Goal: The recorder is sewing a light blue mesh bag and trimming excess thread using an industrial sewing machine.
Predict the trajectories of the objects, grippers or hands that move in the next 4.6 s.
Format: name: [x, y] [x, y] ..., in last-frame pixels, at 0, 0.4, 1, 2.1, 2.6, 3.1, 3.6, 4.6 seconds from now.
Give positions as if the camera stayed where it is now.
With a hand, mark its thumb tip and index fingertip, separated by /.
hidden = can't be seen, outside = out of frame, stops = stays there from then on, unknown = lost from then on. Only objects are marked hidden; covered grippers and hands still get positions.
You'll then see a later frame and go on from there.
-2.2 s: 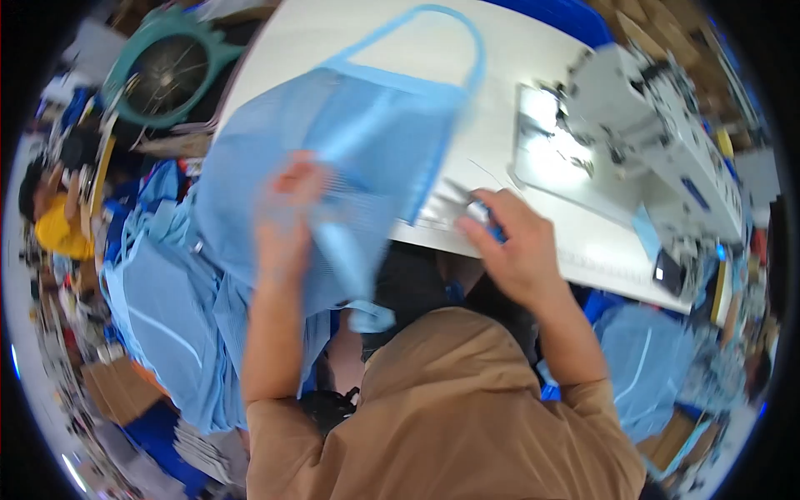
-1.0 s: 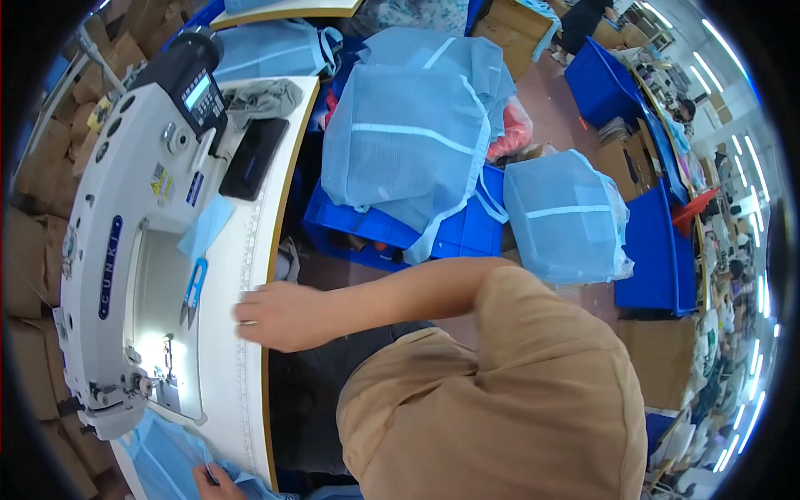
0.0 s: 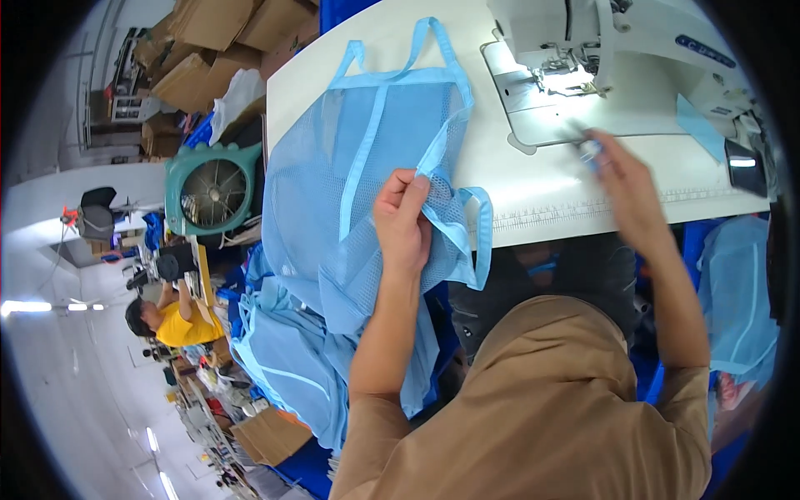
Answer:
light blue mesh bag: [360, 194] [371, 171] stops
blue-handled thread snips: [588, 147] [483, 198] [476, 188] [474, 185] [469, 181] [481, 183] stops
right hand: [601, 158]/[588, 137] [479, 216]/[492, 193] [469, 202]/[492, 197] [470, 202]/[494, 196] [472, 188]/[476, 208] [472, 197]/[494, 194] stops

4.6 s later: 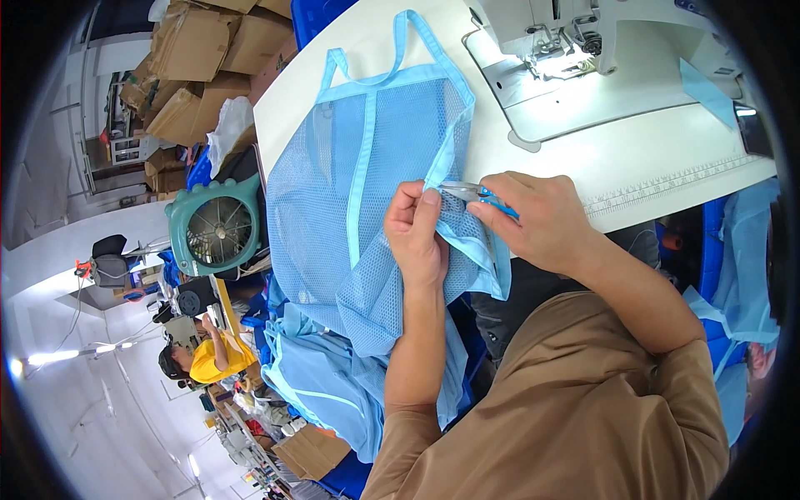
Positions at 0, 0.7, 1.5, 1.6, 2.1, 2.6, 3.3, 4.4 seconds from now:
blue-handled thread snips: [480, 194] [480, 192] [482, 190] [488, 191] [452, 174] [443, 159] [451, 163] [455, 162]
left hand: [427, 191]/[429, 191] [429, 190]/[432, 190] [432, 191]/[432, 187] [432, 191]/[433, 189] [441, 184]/[440, 177] [447, 186]/[447, 181] [448, 189]/[451, 186] [447, 192]/[450, 189]
right hand: [475, 211]/[495, 200] [475, 209]/[496, 199] [479, 207]/[498, 200] [484, 212]/[502, 202] [463, 180]/[459, 165] [460, 174]/[463, 161] [465, 180]/[469, 165] [464, 191]/[466, 175]

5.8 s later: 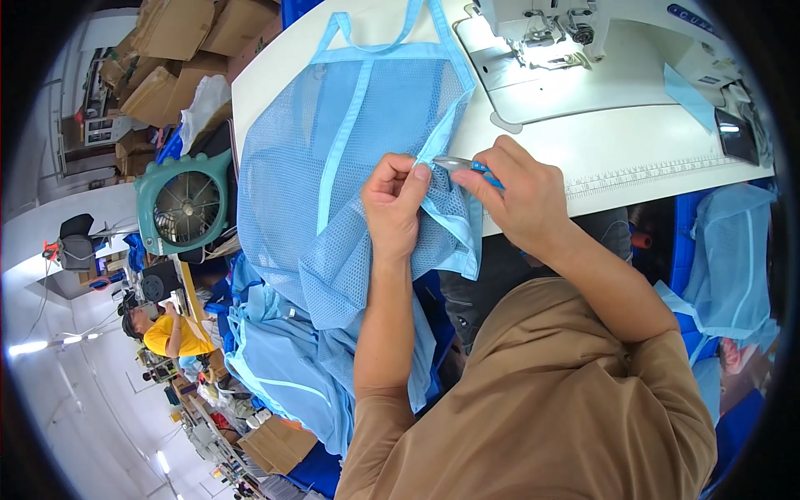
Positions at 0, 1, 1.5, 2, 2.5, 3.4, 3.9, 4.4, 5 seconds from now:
blue-handled thread snips: [471, 167] [474, 170] [468, 166] [474, 167] [465, 153] [469, 154] [471, 156] [464, 161] [452, 179]
left hand: [423, 167]/[420, 169] [415, 163]/[423, 161] [415, 166]/[421, 161] [418, 167]/[420, 162] [412, 161]/[423, 162] [416, 167]/[428, 165] [422, 171]/[430, 172] [396, 165]/[408, 168] [391, 165]/[404, 171]
right hand: [456, 182]/[483, 172] [462, 185]/[481, 176] [458, 173]/[479, 179] [460, 171]/[483, 181] [455, 164]/[475, 162] [457, 170]/[472, 163] [459, 174]/[475, 166] [455, 176]/[479, 174] [445, 181]/[466, 199]

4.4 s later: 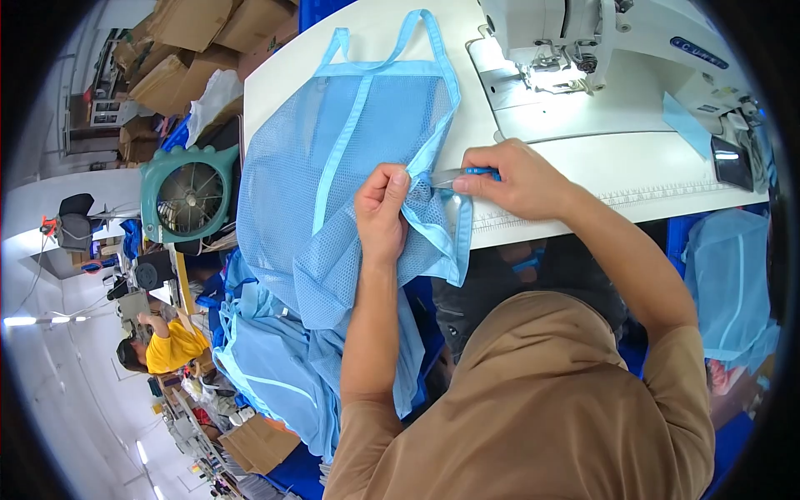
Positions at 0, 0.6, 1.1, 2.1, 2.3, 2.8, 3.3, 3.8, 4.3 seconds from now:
blue-handled thread snips: [465, 175] [453, 191] [453, 183] [453, 166] [456, 167] [463, 169] [490, 151] [484, 165] [469, 177]
left hand: [401, 174]/[412, 178] [396, 174]/[408, 181] [398, 175]/[410, 180] [404, 177]/[413, 179] [407, 177]/[417, 179] [421, 182]/[426, 188] [417, 174]/[420, 176] [429, 182]/[430, 179] [428, 184]/[430, 181]
right hand: [456, 189]/[478, 189] [446, 193]/[465, 212] [442, 185]/[471, 202] [441, 182]/[470, 176] [444, 177]/[473, 179] [459, 187]/[479, 173] [475, 163]/[501, 168] [467, 174]/[499, 178] [456, 186]/[491, 187]

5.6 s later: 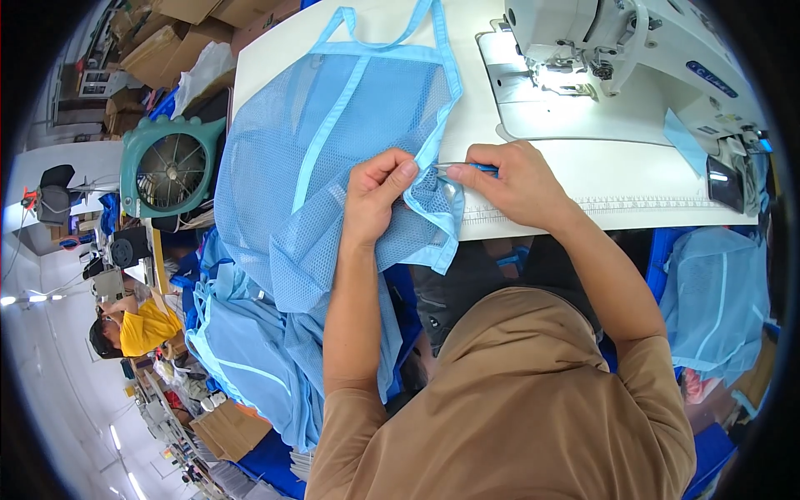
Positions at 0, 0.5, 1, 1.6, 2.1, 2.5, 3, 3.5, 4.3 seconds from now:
blue-handled thread snips: [468, 166] [464, 166] [463, 160] [464, 158] [467, 166] [513, 136] [518, 152] [523, 171] [523, 171]
left hand: [410, 164]/[419, 172] [415, 166]/[419, 176] [413, 168]/[420, 176] [412, 166]/[418, 175] [420, 170]/[423, 175] [425, 169]/[427, 181] [394, 163]/[393, 180] [399, 155]/[402, 172] [403, 163]/[402, 175]
right hand: [450, 173]/[489, 184] [446, 174]/[486, 182] [445, 177]/[474, 172] [447, 176]/[478, 173] [454, 181]/[482, 174] [508, 144]/[524, 130] [427, 169]/[428, 163] [439, 185]/[434, 173] [413, 161]/[422, 166]

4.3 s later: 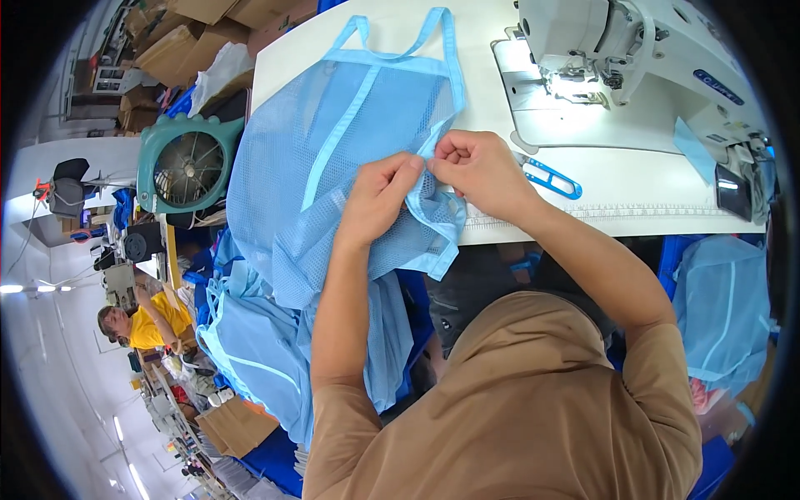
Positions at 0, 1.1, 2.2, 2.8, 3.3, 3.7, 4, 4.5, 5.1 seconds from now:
light blue mesh bag: [336, 164] [315, 165] [276, 171] [280, 168] [302, 157] [317, 157] [327, 153] stops
blue-handled thread snips: [546, 176] [546, 176] [546, 176] [546, 176] [546, 176] [526, 173] [500, 152] [457, 158] [455, 154]
left hand: [420, 167]/[419, 179] [399, 163]/[406, 170] [342, 146]/[359, 147] [378, 134]/[385, 142] [405, 133]/[416, 142] [400, 136]/[411, 145] [401, 131]/[416, 137] [406, 132]/[417, 143] [410, 134]/[421, 143]
right hand: [430, 165]/[439, 170] [413, 146]/[420, 144] [364, 126]/[369, 122] [399, 128]/[403, 122] [425, 132]/[430, 126] [538, 184]/[539, 173] [504, 168]/[502, 147] [455, 166]/[460, 162] [451, 162]/[455, 163]

